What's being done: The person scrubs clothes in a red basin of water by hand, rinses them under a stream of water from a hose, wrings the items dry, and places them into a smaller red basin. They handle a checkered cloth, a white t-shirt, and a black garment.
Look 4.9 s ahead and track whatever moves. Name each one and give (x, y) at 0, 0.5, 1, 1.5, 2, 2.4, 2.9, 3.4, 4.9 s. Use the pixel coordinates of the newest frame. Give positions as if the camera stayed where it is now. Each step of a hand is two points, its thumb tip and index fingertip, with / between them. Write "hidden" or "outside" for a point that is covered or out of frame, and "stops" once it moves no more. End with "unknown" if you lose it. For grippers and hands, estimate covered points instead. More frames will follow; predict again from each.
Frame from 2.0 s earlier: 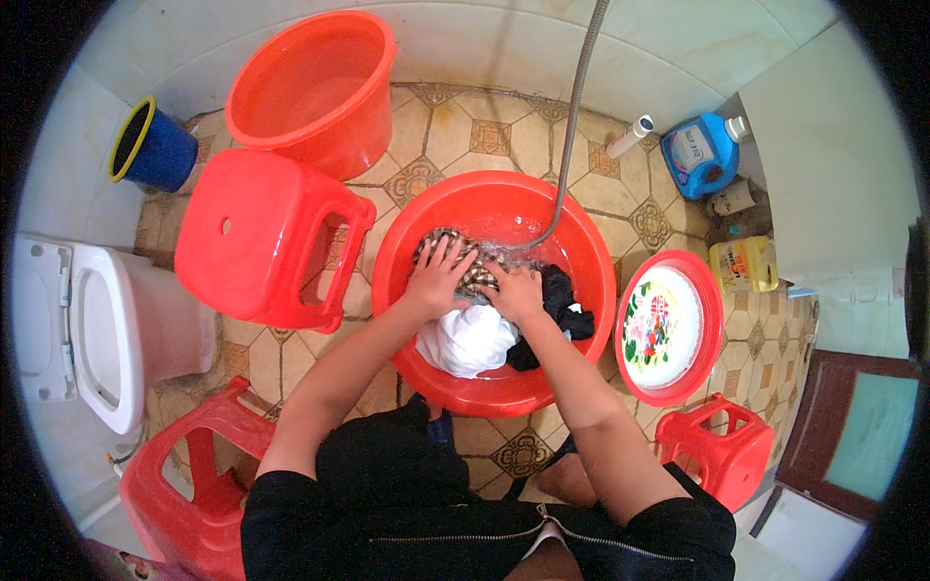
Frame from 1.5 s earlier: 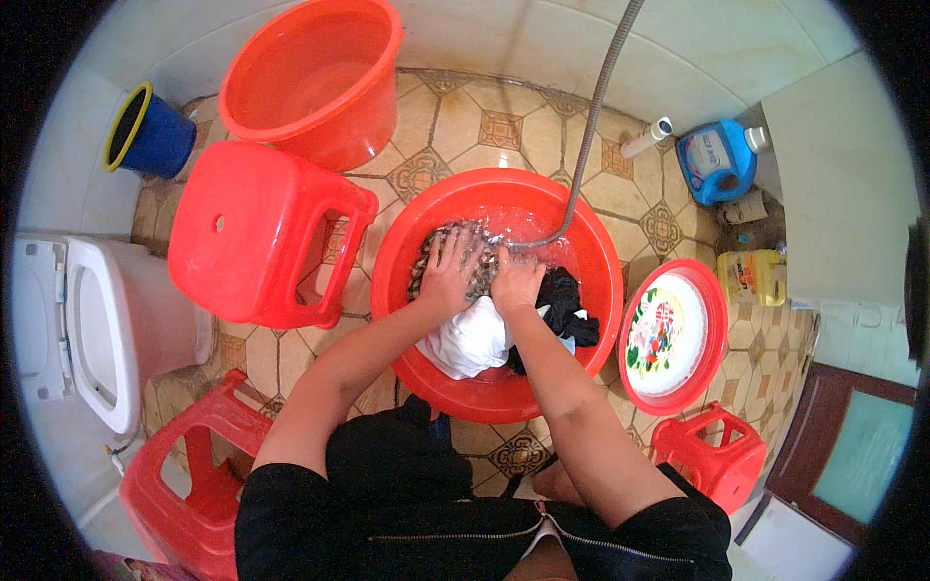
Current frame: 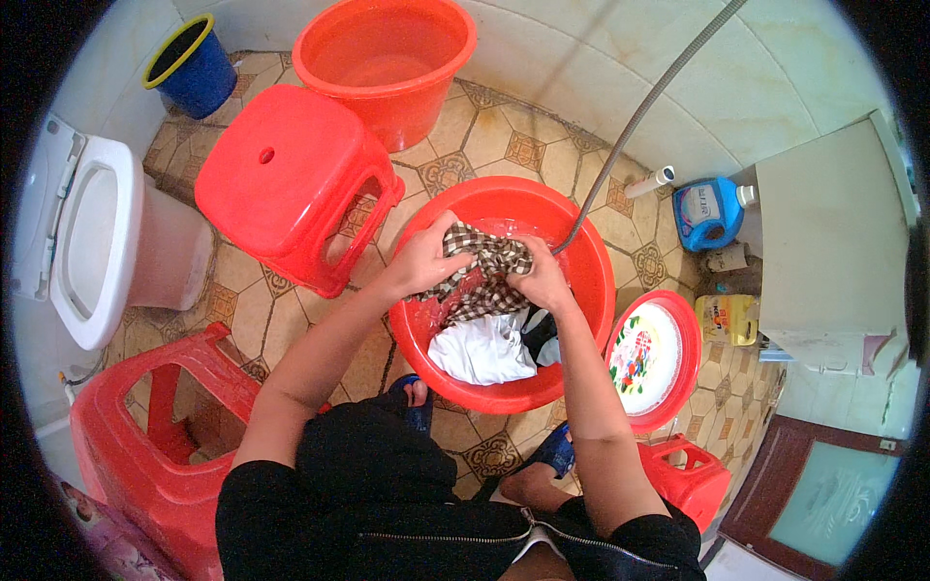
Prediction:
brown and white checkered cloth: (481, 272) (477, 273) (477, 274) (476, 268) (437, 298) (479, 245) (484, 258) (487, 269) (528, 229)
left hand: (467, 258)/(461, 238) (467, 267)/(455, 221) (476, 309)/(469, 250) (472, 270)/(449, 245) (447, 270)/(465, 278) (469, 273)/(470, 231) (478, 309)/(475, 259) (457, 297)/(450, 261) (519, 266)/(512, 204)
right hand: (513, 276)/(513, 235) (502, 268)/(509, 226) (499, 279)/(502, 244) (496, 272)/(510, 241) (440, 310)/(437, 283) (496, 256)/(496, 231) (509, 262)/(519, 255) (509, 254)/(502, 227) (546, 262)/(567, 166)

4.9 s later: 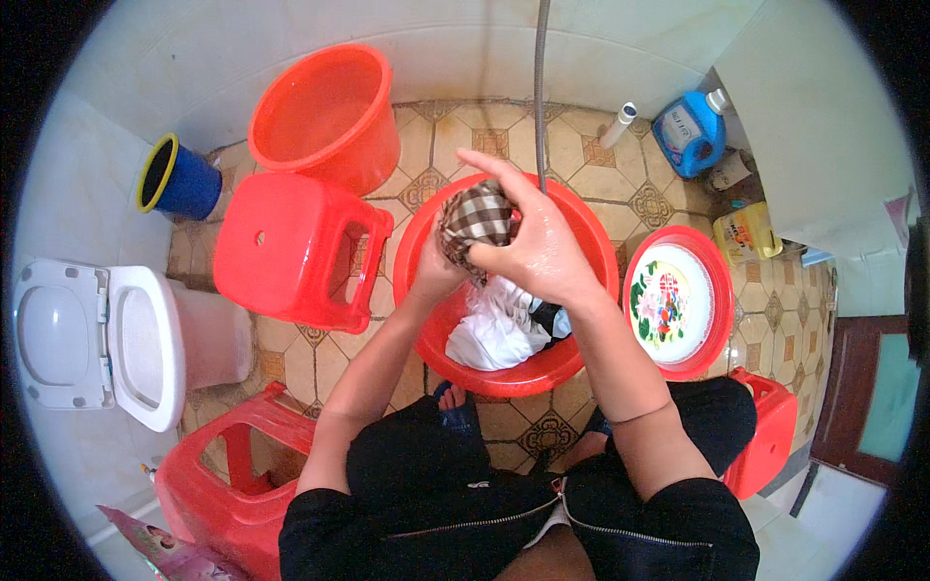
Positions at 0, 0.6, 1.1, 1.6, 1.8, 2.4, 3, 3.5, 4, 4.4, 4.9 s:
brown and white checkered cloth: (475, 222) (480, 226) (508, 195) (497, 159) (501, 159) (432, 221) (487, 193) (475, 190) (468, 189) stops
left hand: (493, 255)/(470, 202) (481, 230)/(476, 189) (488, 240)/(476, 171) (512, 189)/(514, 164) (509, 179)/(529, 175) (458, 234)/(448, 215) (514, 216)/(501, 195) (497, 206)/(495, 193) (485, 186)/(494, 181) (481, 196)/(496, 192) (478, 199)/(484, 193)
right hand: (479, 249)/(467, 159) (468, 274)/(504, 181) (501, 210)/(523, 153) (503, 197)/(540, 160) (493, 246)/(517, 178) outside outside outside outside outside (575, 199)/(529, 169)

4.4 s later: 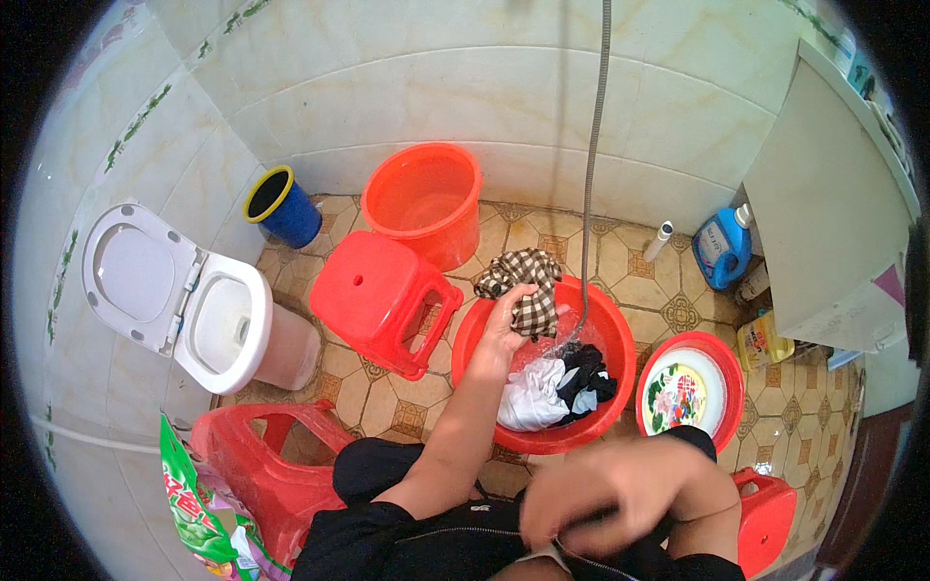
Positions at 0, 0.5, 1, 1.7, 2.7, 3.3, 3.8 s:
brown and white checkered cloth: (523, 285) (522, 282) (524, 283) (506, 279) (541, 297) (579, 330) (583, 309)
left hand: (534, 286)/(546, 285) (531, 288)/(537, 285) (532, 285)/(539, 285) (515, 281)/(522, 282) (530, 294)/(566, 287) (590, 329)/(598, 330) (614, 330)/(575, 281)
right hand: (570, 552)/(543, 540) (594, 294)/(568, 270) (580, 311)/(581, 270) (552, 331)/(552, 329) (567, 243)/(522, 260) (562, 298)/(567, 291) (567, 289)/(577, 277)

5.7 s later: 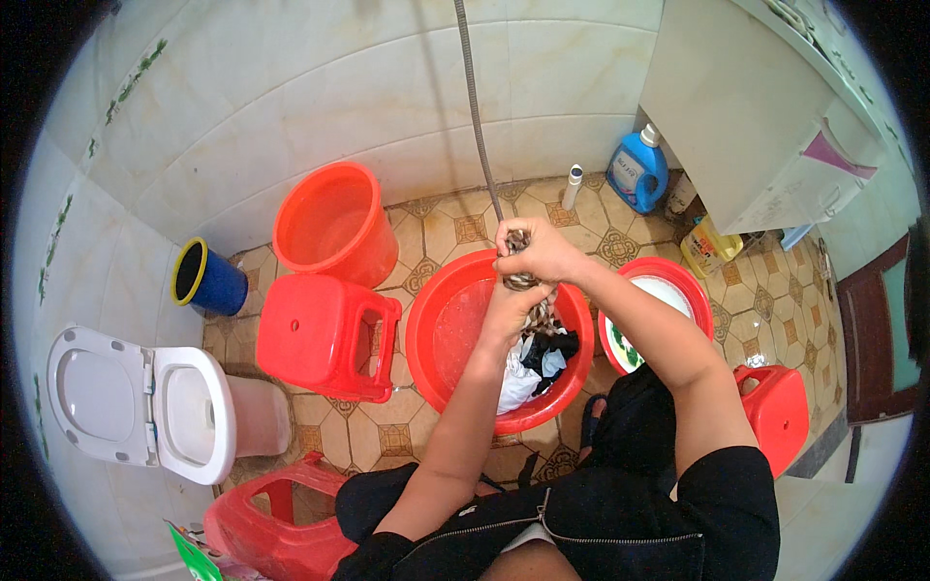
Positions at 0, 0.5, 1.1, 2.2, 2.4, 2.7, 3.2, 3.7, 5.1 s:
brown and white checkered cloth: (527, 285) (519, 291) (470, 256) (492, 253) (480, 245) (431, 255) (417, 260) (423, 262) (472, 274)
left hand: (551, 284)/(546, 275) (554, 290)/(502, 254) (497, 272)/(480, 253) (534, 276)/(512, 256) (508, 261)/(495, 249) (441, 256)/(444, 247) (424, 260)/(419, 249) (441, 271)/(425, 257) (464, 263)/(481, 257)
right hand: (500, 269)/(508, 257) (498, 284)/(501, 273) (483, 253)/(484, 222) (522, 248)/(509, 262) (516, 247)/(503, 258) (535, 228)/(523, 238) (586, 203)/(596, 189) (516, 280)/(511, 283) (488, 244)/(471, 249)

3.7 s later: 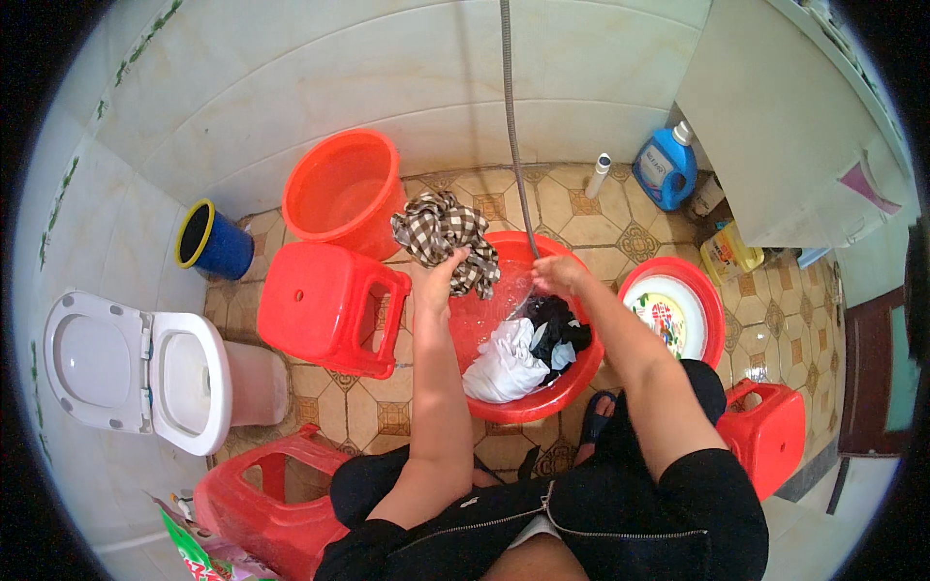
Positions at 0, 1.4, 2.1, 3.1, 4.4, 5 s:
brown and white checkered cloth: (445, 238) (498, 254) (565, 279) (679, 300) (659, 336) (659, 336)
white t-shirt: (504, 363) (504, 363) (504, 363) (504, 363) (516, 363) (501, 327)
black garment: (557, 333) (557, 333) (557, 333) (557, 333) (556, 340) (543, 362)
left hand: (463, 250)/(447, 232) (488, 243)/(507, 239) (573, 275)/(575, 267) (535, 288)/(517, 281) (504, 350)/(500, 344) (493, 306)/(481, 289)
right hand: (536, 264)/(530, 267) (515, 226)/(496, 229) (525, 259)/(533, 249) (661, 304)/(642, 274) (568, 337)/(564, 322) (532, 378)/(535, 370)

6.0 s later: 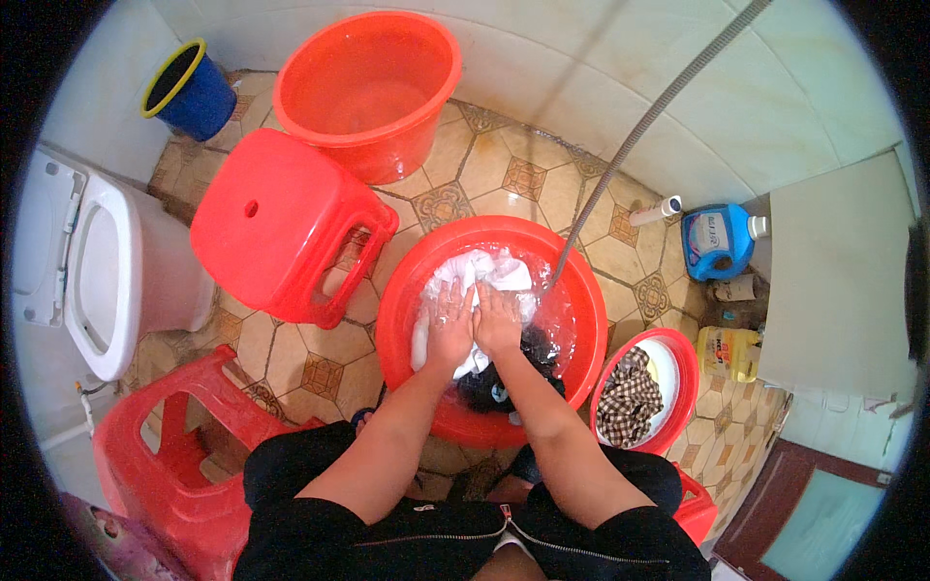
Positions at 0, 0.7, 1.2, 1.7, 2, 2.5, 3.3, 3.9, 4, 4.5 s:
white t-shirt: (474, 298) (473, 294) (483, 330) (462, 335) (467, 331) (460, 344) (450, 339) (468, 331) stops
left hand: (472, 315)/(471, 287) (482, 307)/(476, 281) (530, 346)/(507, 334) (507, 316)/(492, 305) (508, 350)/(501, 338) (434, 280)/(455, 303) (446, 304)/(439, 301) (449, 303)/(448, 305) stops
right hand: (476, 312)/(482, 283) (485, 298)/(495, 280) (502, 280)/(503, 284) (489, 266)/(495, 260) (500, 281)/(509, 258) (448, 308)/(484, 261) (483, 282)/(493, 284) (588, 261)/(585, 259) (612, 257)/(610, 254) (576, 277)/(576, 272)

